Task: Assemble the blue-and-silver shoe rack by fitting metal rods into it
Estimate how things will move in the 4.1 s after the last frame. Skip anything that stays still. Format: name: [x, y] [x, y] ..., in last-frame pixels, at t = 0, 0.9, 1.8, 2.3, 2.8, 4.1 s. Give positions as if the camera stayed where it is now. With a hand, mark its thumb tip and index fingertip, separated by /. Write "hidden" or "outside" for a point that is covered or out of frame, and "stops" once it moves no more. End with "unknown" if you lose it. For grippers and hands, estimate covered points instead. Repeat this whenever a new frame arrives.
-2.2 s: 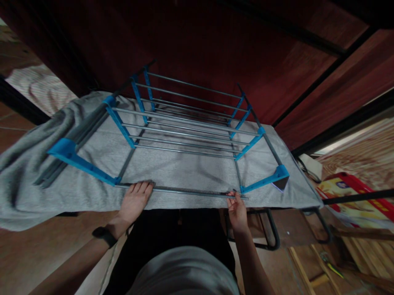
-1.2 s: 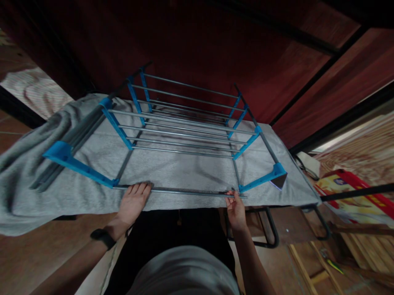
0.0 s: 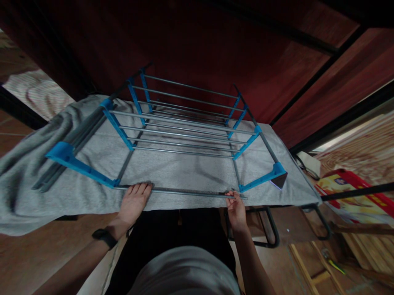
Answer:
left hand: [145, 193]/[153, 187] [146, 193]/[153, 187] [147, 194]/[156, 187] [147, 194]/[155, 189] [140, 199]/[150, 189] [119, 195]/[119, 195]
right hand: [234, 193]/[234, 193] [234, 193]/[234, 193] [235, 199]/[237, 197] [235, 202]/[238, 197] unknown

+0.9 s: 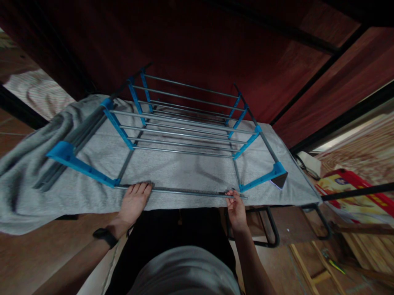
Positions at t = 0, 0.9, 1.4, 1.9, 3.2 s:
left hand: [146, 192]/[154, 187] [147, 193]/[157, 186] [147, 194]/[155, 189] [140, 199]/[151, 188] [120, 194]/[120, 194]
right hand: [234, 193]/[235, 193] [235, 199]/[238, 197] [236, 201]/[238, 197] unknown

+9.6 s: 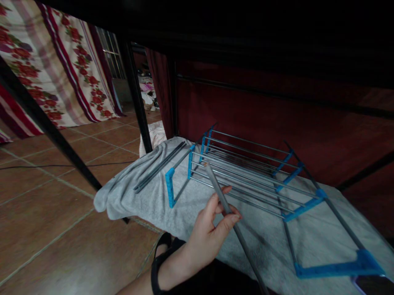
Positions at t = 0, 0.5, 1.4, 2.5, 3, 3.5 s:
silver metal rod: [243, 244] [242, 197] [243, 230] [228, 245] [228, 245] [219, 237]
left hand: [236, 215]/[231, 189] [249, 229]/[250, 215] [211, 227]/[219, 225] [192, 223]/[196, 224] [186, 217]/[189, 218] [174, 217]/[174, 211]

